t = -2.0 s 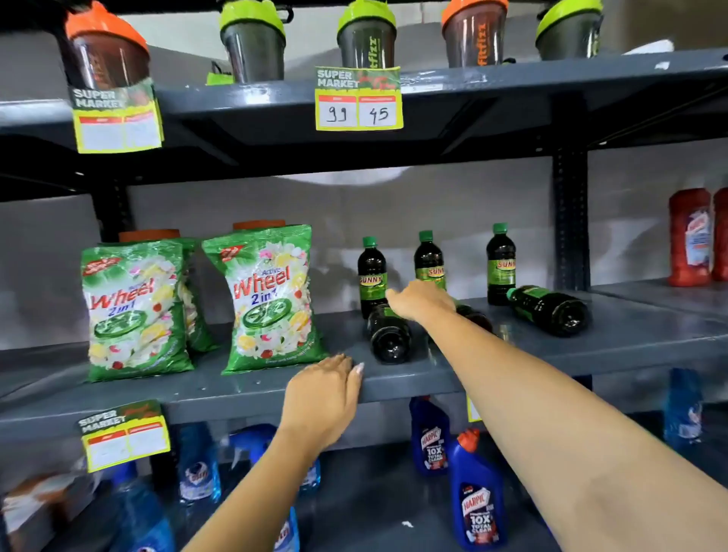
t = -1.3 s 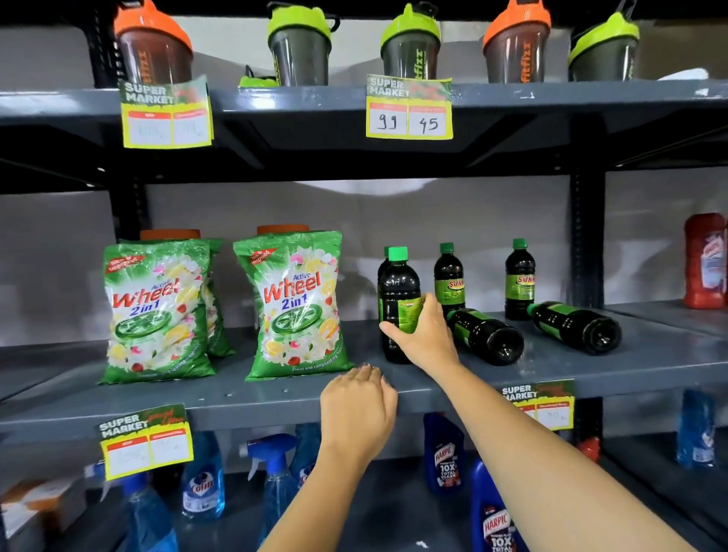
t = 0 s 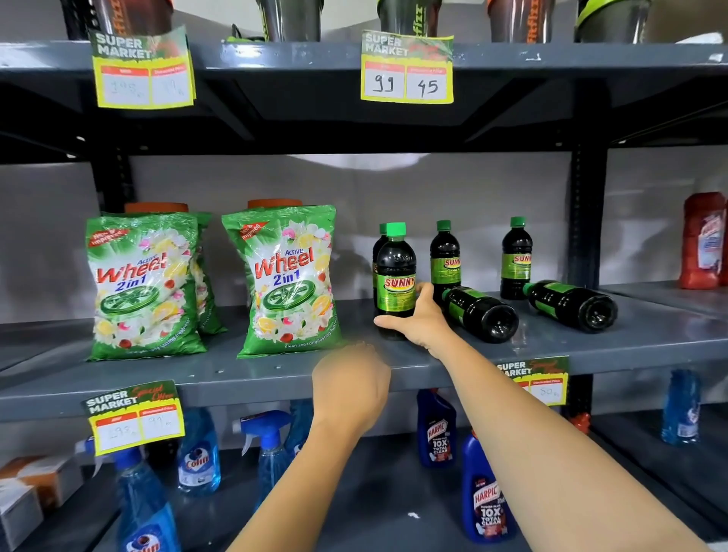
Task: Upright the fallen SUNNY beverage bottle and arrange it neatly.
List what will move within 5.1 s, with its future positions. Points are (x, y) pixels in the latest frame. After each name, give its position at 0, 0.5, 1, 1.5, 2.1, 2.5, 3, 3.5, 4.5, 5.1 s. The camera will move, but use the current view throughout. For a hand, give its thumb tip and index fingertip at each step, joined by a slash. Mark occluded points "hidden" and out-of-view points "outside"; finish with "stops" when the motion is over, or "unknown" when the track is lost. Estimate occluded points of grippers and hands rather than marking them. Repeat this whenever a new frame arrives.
dark SUNNY bottle with green cap: (396, 282) (398, 283) (412, 288) stops
dark SUNNY bottle with green cap: (479, 313) (479, 313) (479, 313) (476, 313) (473, 312) (472, 288) (467, 277) (466, 277) (469, 277) (485, 282)
left hand: (373, 359)/(370, 369) (373, 358)/(369, 371) (374, 359)/(369, 381) (375, 356)/(369, 341) (499, 365)/(478, 357) (496, 363)/(481, 354) (494, 361)/(481, 349) (495, 362)/(483, 349) (495, 361)/(483, 350) (495, 360)/(470, 356)
right hand: (376, 321)/(409, 294) (378, 321)/(407, 285) (393, 335)/(421, 291) (465, 273)/(493, 255) (472, 284)/(488, 302) (475, 283)/(489, 290) (463, 306)/(483, 275) (465, 306)/(477, 278) (459, 309)/(475, 285) (477, 313)/(483, 295)

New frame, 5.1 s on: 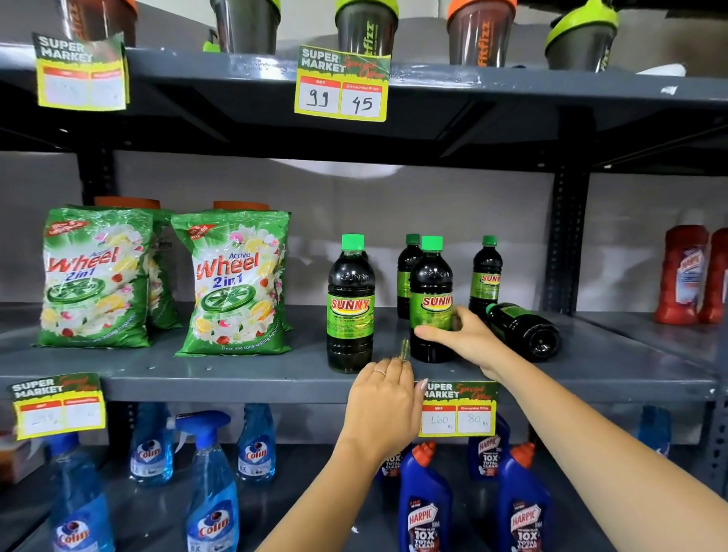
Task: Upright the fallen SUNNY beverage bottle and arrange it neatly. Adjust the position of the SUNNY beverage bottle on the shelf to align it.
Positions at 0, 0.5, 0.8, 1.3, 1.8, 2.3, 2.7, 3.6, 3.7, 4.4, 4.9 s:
dark SUNNY bottle with green cap: (522, 330) (522, 330) (522, 330) (522, 330) (528, 295) (527, 296) (524, 294) (560, 308) stops
left hand: (421, 381)/(403, 374) (424, 383)/(407, 372) (476, 366)/(477, 344) (539, 377)/(495, 370) (534, 376)/(494, 369) (532, 375)/(493, 369) (533, 373)/(493, 367) (537, 376)/(496, 371) (540, 375)/(497, 367) (477, 360)/(413, 306) (476, 369)/(435, 335)
right hand: (415, 332)/(432, 314) (422, 343)/(434, 309) (578, 255)/(575, 252) (499, 310)/(511, 326) (507, 308)/(537, 288) (500, 330)/(518, 300) (504, 327)/(528, 301) (534, 352)/(550, 327) (539, 354)/(555, 328) (557, 363)/(575, 309) (555, 363)/(572, 307)

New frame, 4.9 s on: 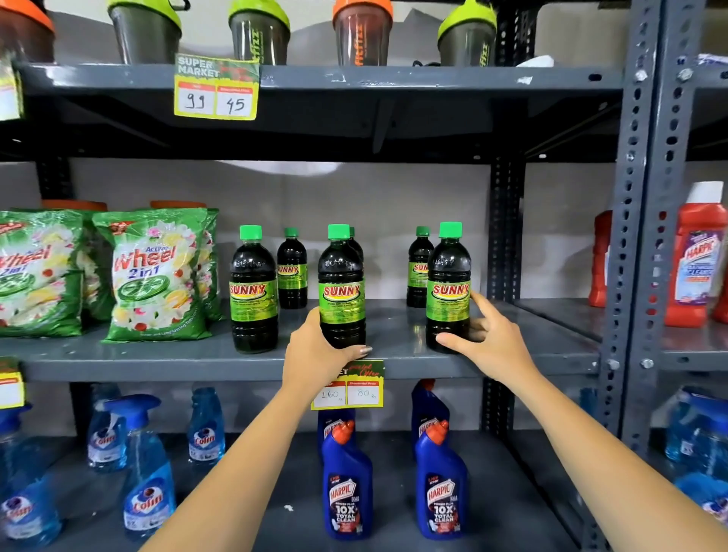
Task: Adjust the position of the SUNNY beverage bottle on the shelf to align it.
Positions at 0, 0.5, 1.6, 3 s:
left hand: (367, 347)/(335, 317) (368, 338)/(335, 306) (265, 341)/(242, 328) (361, 340)/(303, 317)
right hand: (437, 339)/(462, 287) (447, 324)/(491, 284) (330, 346)/(354, 319) (434, 344)/(458, 311)

